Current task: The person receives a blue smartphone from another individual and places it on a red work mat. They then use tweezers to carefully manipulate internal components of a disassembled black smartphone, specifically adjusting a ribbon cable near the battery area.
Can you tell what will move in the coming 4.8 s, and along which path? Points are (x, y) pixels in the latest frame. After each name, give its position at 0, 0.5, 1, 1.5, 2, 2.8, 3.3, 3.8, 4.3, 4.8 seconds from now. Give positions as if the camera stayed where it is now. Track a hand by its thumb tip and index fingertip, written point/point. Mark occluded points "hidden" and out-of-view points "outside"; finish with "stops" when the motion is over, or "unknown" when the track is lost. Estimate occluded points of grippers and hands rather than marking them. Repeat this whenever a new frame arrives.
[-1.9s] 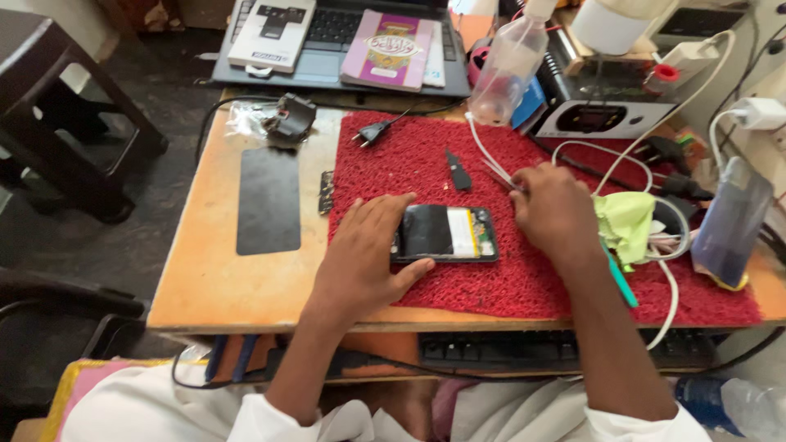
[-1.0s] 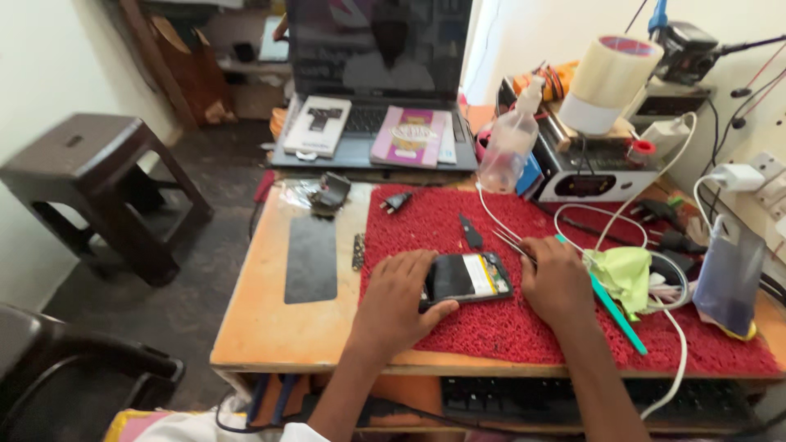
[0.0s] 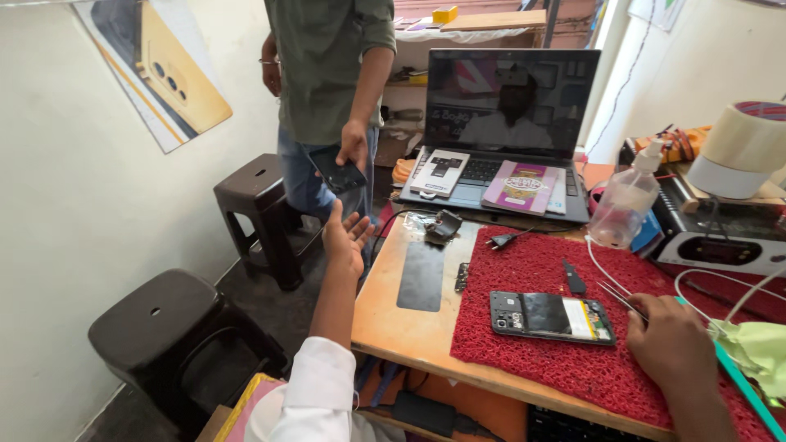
blue smartphone: (336, 169) (363, 215) (456, 274) (456, 280) (453, 275) (454, 275) (458, 276) (416, 236) (406, 240) (461, 281)
left hand: (338, 203)/(346, 210) (378, 240)/(361, 227) (413, 265)/(425, 235) (425, 270)/(407, 225) (418, 270)/(414, 250) (416, 275)/(419, 258) (420, 276)/(422, 259) (404, 264)/(400, 253) (385, 255)/(391, 237) (436, 300)/(455, 277)

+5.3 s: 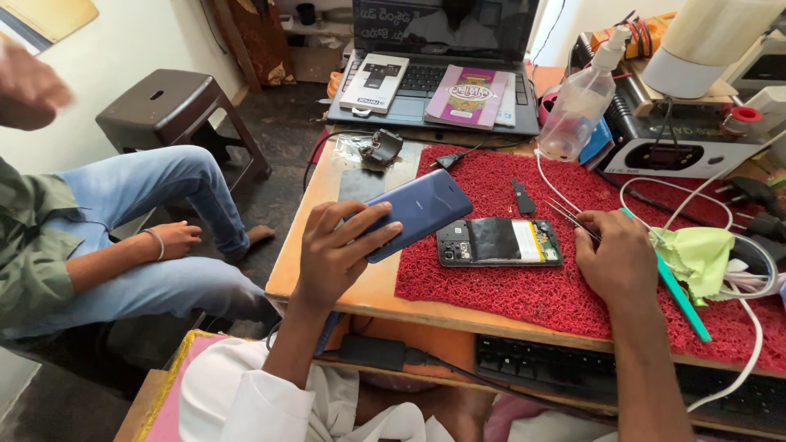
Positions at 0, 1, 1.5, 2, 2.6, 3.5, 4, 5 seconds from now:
blue smartphone: (408, 215) (364, 219) (359, 220) (368, 217) (352, 224) stops
small black plastic phone part: (523, 198) (523, 198) (523, 198) (523, 198) (523, 198) (512, 194) (535, 182) (535, 182)
left hand: (372, 242)/(396, 223) (335, 246)/(355, 221) (317, 265)/(344, 224) (368, 262)/(374, 219) (486, 274)/(490, 204) (491, 272)/(491, 209) stops
right hand: (579, 231)/(582, 220) (577, 231)/(581, 219) (580, 232)/(584, 220) (581, 232)/(586, 222) (587, 221)/(590, 216) (514, 205)/(517, 181) (542, 183)/(543, 170) (522, 214)/(520, 206)

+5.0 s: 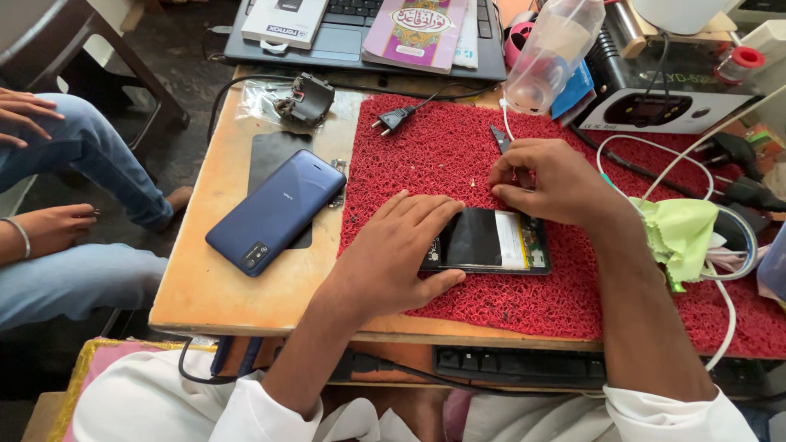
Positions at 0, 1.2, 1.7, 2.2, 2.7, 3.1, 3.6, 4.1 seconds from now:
blue smartphone: (275, 211) (275, 211) (301, 206) (368, 194) (482, 233) (442, 258) (467, 272) (430, 301)
disassembled black smartphone: (481, 241) (493, 260) stops
left hand: (461, 278)/(459, 201) (454, 263)/(434, 189) (305, 251)/(281, 175) (361, 229)/(350, 148) (475, 296)/(457, 180) (437, 307)/(433, 190) (492, 378)/(473, 208) (377, 189)/(465, 247)
right hand: (498, 193)/(495, 182) (506, 178)/(510, 157) (511, 262)/(531, 217) (485, 284)/(487, 238) (442, 347)/(493, 228) (478, 351)/(528, 266) (476, 391)/(479, 281) (433, 417)/(448, 294)

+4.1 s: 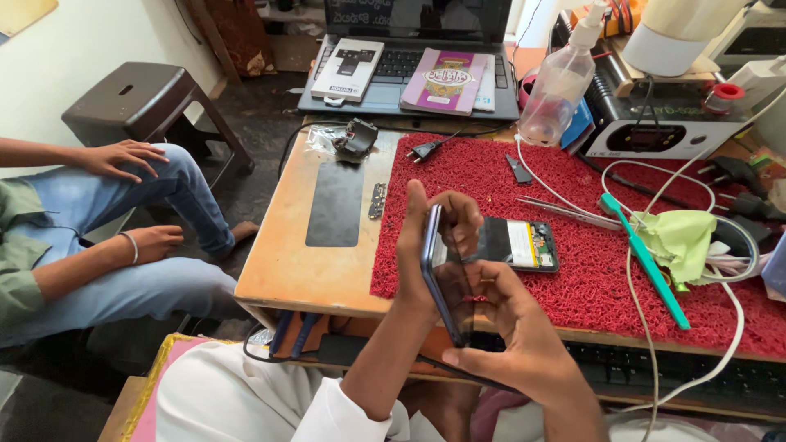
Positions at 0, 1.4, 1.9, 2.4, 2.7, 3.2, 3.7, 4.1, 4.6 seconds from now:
blue smartphone: (447, 275) (446, 287) (440, 294) (454, 275) (549, 234) (575, 246) (594, 244) (585, 250) (571, 252)
blue phone back cover: hidden hidden hidden hidden hidden (576, 256) (580, 211) (452, 182) (444, 194)
left hand: (408, 185)/(469, 226) (431, 182)/(447, 229) (428, 175)/(436, 230) (439, 157)/(442, 209) (568, 170)/(575, 172) (610, 231)/(602, 167) (554, 143)/(566, 146) (422, 123)/(443, 135) (488, 219)/(498, 170)
right hand: (448, 357)/(461, 270) (448, 359)/(465, 276) (441, 362)/(458, 279) (450, 345)/(475, 268) (497, 311)/(536, 238) (543, 300)/(544, 246) (607, 289)/(537, 230) (648, 290)/(529, 243) (648, 283)/(520, 253)

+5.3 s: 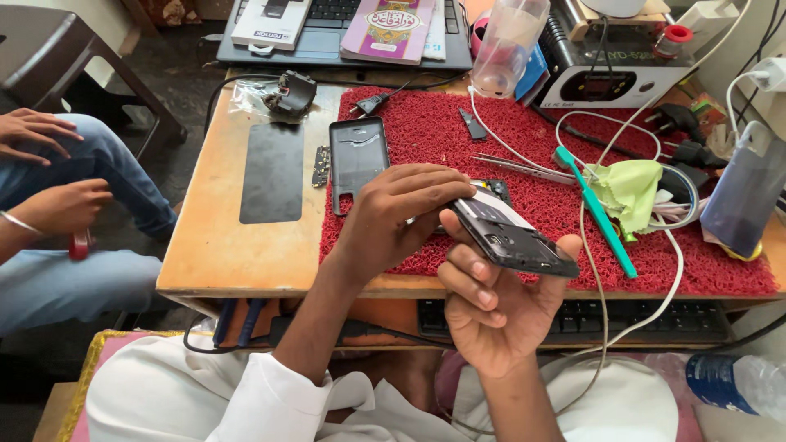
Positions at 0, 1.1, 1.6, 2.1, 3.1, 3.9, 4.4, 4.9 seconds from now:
blue smartphone: (508, 231) (500, 229) (512, 237) (496, 269) (469, 311) (471, 302) (454, 290) (418, 278)
left hand: (443, 216)/(465, 186) (443, 225)/(447, 194) (456, 245)/(456, 212) (481, 280)/(480, 241) (464, 256)/(482, 257) (471, 266)/(470, 261) (449, 246)/(460, 244) (407, 236)/(419, 232)
right hand: (586, 242)/(446, 221) (590, 261)/(557, 234) (608, 261)/(579, 229) (545, 255)/(557, 232) (519, 285)/(507, 222) (494, 279)/(504, 251) (487, 291)/(500, 282) (486, 281)/(472, 262)

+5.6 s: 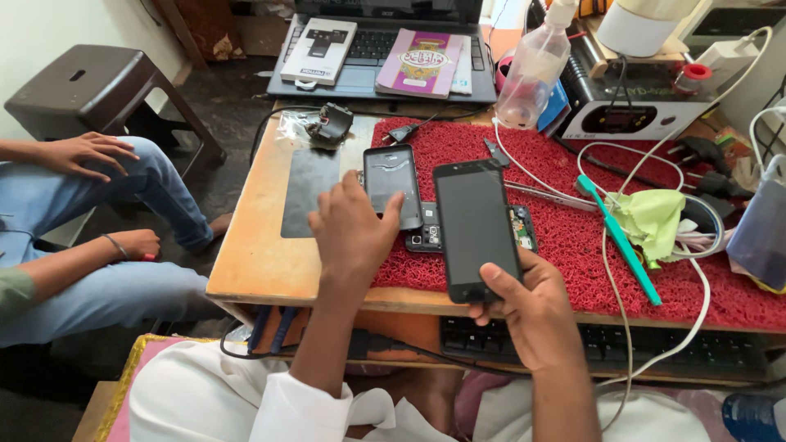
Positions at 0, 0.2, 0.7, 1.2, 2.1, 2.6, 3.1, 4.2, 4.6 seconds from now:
blue smartphone: (476, 230) (491, 232) (467, 257) (467, 308) (441, 296) (273, 285) (122, 282) (102, 266) (158, 191)
blue phone back cover: (392, 184) (389, 184) (389, 203) (456, 251) (437, 303) (281, 290) hidden hidden hidden
left hand: (395, 192)/(350, 170) (381, 196)/(346, 159) (365, 187)/(352, 164) (388, 252)/(411, 254) (395, 259)/(416, 267) (226, 297)/(244, 299) (90, 313)/(109, 308) (75, 299)/(109, 286) (182, 249)/(188, 239)
right hand: (489, 267)/(482, 262) (508, 264)/(498, 261) (498, 292)/(485, 277) (516, 280)/(509, 289) (495, 280)/(470, 282) (500, 266)/(493, 252) (559, 237)/(558, 234) (549, 219)/(556, 201) (553, 221)/(560, 212)

